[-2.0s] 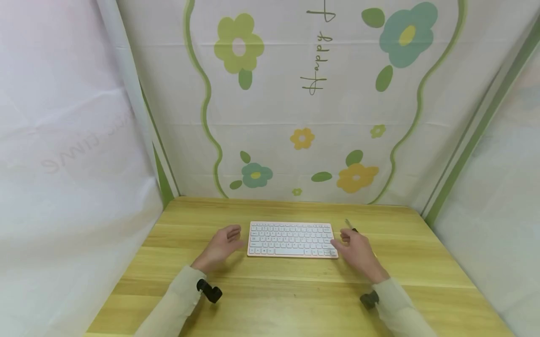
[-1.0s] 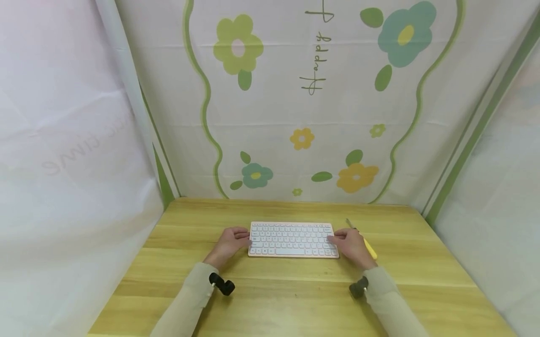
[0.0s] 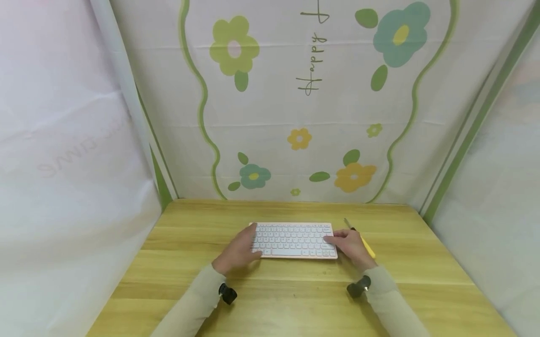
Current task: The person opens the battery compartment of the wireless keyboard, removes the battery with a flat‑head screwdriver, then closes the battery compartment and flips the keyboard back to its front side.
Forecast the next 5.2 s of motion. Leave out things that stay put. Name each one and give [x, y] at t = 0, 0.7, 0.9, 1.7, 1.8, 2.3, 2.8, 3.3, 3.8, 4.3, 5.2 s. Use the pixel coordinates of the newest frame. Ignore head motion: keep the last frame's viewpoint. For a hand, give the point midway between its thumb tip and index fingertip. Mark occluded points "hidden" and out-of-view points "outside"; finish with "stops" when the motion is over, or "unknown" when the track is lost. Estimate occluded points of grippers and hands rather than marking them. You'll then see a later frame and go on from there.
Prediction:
pink and white wireless keyboard: [292, 241] [287, 240] [287, 241] [283, 241] [282, 241] [280, 235] [278, 228] [280, 215] [273, 206] [265, 216] [272, 226]
small pink battery cover: hidden hidden hidden hidden hidden hidden hidden hidden hidden [298, 228] [308, 232]
left hand: [258, 239] [294, 247] [296, 247] [290, 241] [289, 240] [287, 236] [285, 227] [280, 216] [273, 204] [266, 210] [264, 220]
right hand: [329, 240] [325, 237] [325, 239] [321, 240] [321, 238] [324, 228] [321, 233] [305, 238] [297, 243] [296, 245] [309, 247]

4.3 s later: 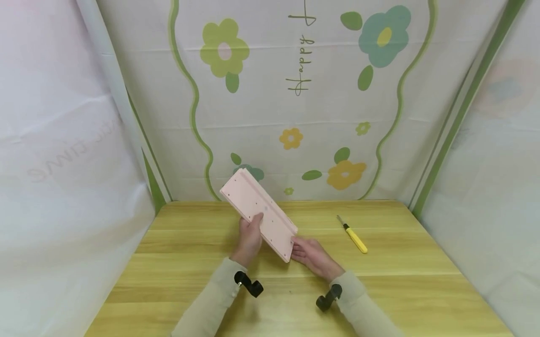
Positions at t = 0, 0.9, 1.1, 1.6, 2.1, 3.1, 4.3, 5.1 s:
pink and white wireless keyboard: [259, 214] [266, 225] [271, 225] [284, 228] [285, 234] [284, 243] stops
small pink battery cover: [291, 226] [301, 229] [307, 224] [317, 218] [316, 219] [312, 228] [310, 232] [309, 232]
left hand: [259, 209] [257, 218] [255, 216] [247, 220] [249, 235] [244, 245] [244, 253] [245, 252]
right hand: [290, 243] [302, 244] [310, 241] [322, 236] [327, 234] [324, 241] [322, 246] [326, 238]

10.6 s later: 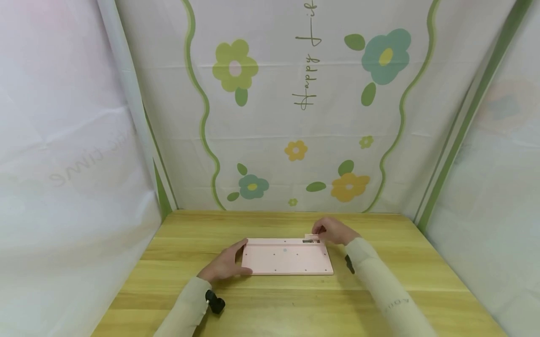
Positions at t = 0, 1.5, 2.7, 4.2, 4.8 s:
right hand: [317, 237] [323, 238] [340, 232] [357, 255] [359, 254]

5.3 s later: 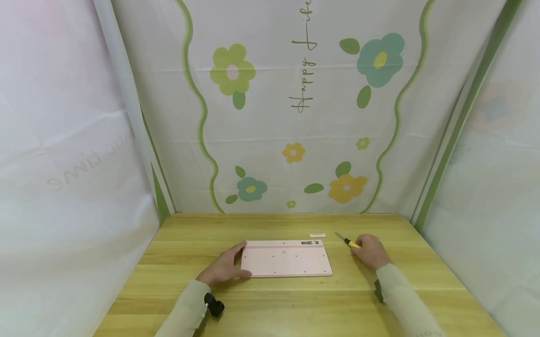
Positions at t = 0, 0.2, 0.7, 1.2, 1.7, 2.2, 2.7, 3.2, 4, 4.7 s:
yellow-handled flat-head screwdriver: [354, 244] [354, 243] [355, 237] [346, 234] [337, 238] [331, 238] [328, 235] [326, 234] [320, 233] [331, 232]
right hand: [356, 251] [356, 249] [356, 243] [346, 240] [336, 244] [331, 244] [331, 241] [328, 241] [324, 240] [330, 241]

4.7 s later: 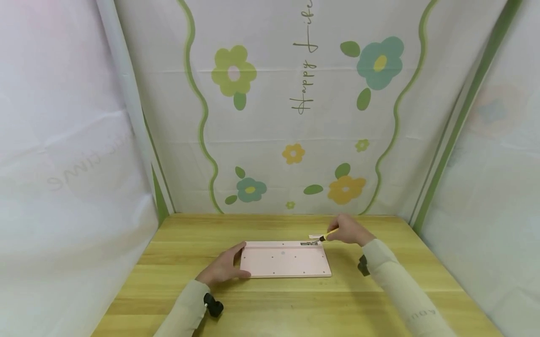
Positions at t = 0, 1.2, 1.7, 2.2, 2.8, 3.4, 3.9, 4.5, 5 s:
yellow-handled flat-head screwdriver: [331, 233] [335, 241] [347, 234] [352, 239] [350, 245] [348, 249] [348, 248] hidden hidden
right hand: [329, 241] [335, 245] [345, 238] [351, 242] [350, 249] [349, 252] [349, 249] [333, 246] [312, 248]

